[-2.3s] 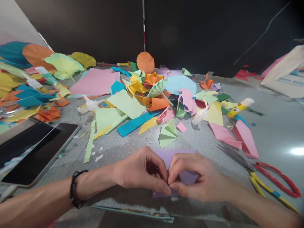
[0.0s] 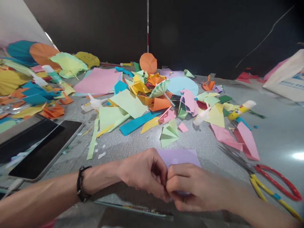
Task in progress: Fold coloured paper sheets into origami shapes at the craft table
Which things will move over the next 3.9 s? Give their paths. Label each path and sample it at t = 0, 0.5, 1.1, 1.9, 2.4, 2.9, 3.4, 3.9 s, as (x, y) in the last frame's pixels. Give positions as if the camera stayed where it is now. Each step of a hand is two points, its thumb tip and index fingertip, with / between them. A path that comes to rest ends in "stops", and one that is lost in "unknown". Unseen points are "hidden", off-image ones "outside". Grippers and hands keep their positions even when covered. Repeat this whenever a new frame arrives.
left hand: (172, 215)/(168, 199) (171, 215)/(166, 197) (172, 216)/(167, 199) (170, 179)/(165, 177) (172, 184)/(164, 180) (172, 186)/(163, 179) (172, 174)/(164, 168) (172, 170)/(165, 168)
right hand: (173, 195)/(172, 202) (174, 197)/(173, 196) (173, 192)/(172, 201) (170, 160)/(172, 152) (170, 166)/(170, 158) (178, 150)/(179, 146) (170, 150)/(169, 154) (170, 156)/(170, 156)

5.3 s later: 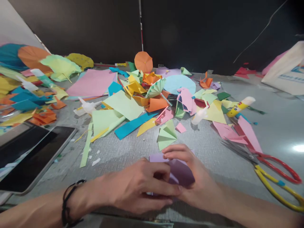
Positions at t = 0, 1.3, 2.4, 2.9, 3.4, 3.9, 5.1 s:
purple paper sheet: (174, 172) (175, 172) (179, 173) (176, 175) (178, 173) (179, 172) (169, 158)
left hand: (173, 205)/(184, 198) (166, 198)/(170, 203) (161, 152)/(164, 156) (159, 173)/(166, 172) (170, 189)/(175, 187) (167, 188)/(171, 191) (149, 134)/(154, 140)
right hand: (167, 185)/(165, 159) (163, 191)/(159, 163) (162, 226)/(151, 183) outside/(162, 194) outside/(174, 207) outside/(178, 210) (166, 179)/(158, 166)

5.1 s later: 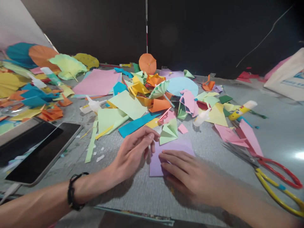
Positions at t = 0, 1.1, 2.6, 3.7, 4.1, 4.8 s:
purple paper sheet: (171, 157) (176, 148) (167, 157) (170, 182) (173, 182) (174, 161)
left hand: (153, 133)/(157, 139) (162, 138)/(160, 143) unknown
right hand: (168, 178)/(160, 165) (187, 135)/(186, 135) (180, 170)/(164, 162) (179, 162)/(176, 146) (170, 202)/(167, 145) (177, 169)/(168, 142)

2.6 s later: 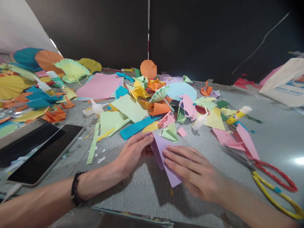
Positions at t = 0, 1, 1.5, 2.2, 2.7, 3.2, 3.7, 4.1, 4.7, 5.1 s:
purple paper sheet: (167, 158) (170, 183) (173, 182) (174, 162) (172, 165) (174, 169) (176, 176) (176, 175) (176, 176) (177, 177)
right hand: (180, 171)/(164, 163) (179, 163)/(176, 148) (170, 203)/(167, 147) (176, 170)/(168, 144) (181, 174)/(167, 154) (180, 176)/(164, 164) (179, 180)/(164, 167) (181, 181)/(165, 169) (179, 182)/(166, 171) (179, 182)/(167, 172)

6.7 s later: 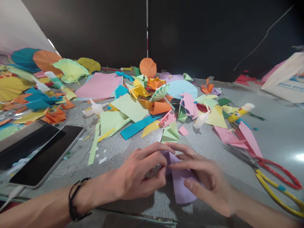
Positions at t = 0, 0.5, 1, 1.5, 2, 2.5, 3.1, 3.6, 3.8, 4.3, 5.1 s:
purple paper sheet: (181, 179) (182, 179) (180, 177) (181, 178) (182, 180) (174, 174) (170, 172) (183, 183) (181, 190) (188, 192) (189, 194)
left hand: (161, 168)/(169, 172) (163, 168)/(170, 171) (165, 170)/(171, 174) (165, 170)/(172, 175) (163, 169)/(169, 172) (165, 147)/(163, 149) (163, 143)/(164, 155) (168, 145)/(168, 155) (172, 152)/(167, 164) (174, 156)/(168, 166) (175, 163)/(168, 171)
right hand: (184, 183)/(170, 169) (185, 182)/(170, 170) (184, 186)/(169, 170) (185, 189)/(168, 170) (183, 186)/(168, 169) (173, 190)/(168, 149) (174, 180)/(161, 154) (177, 164)/(173, 156) (171, 168)/(172, 172) (170, 169)/(172, 173) (169, 175)/(175, 175)

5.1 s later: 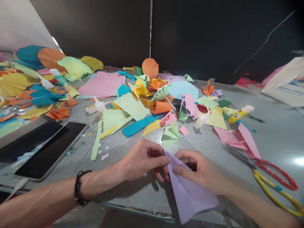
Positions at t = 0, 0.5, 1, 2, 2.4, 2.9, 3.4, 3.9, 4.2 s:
left hand: (176, 160)/(168, 168) (177, 163)/(170, 170) (177, 158)/(171, 171) (176, 156)/(170, 162) (176, 157)/(170, 164) (175, 153)/(170, 161) (175, 154)/(169, 161) (176, 158)/(170, 162) (174, 159)/(169, 167)
right hand: (170, 171)/(175, 172) (170, 177)/(177, 173) (170, 177)/(177, 176) (169, 175)/(176, 177) (169, 176)/(176, 178) (169, 176)/(175, 177) (169, 177)/(176, 178) (169, 177)/(175, 178) (168, 181)/(176, 181)

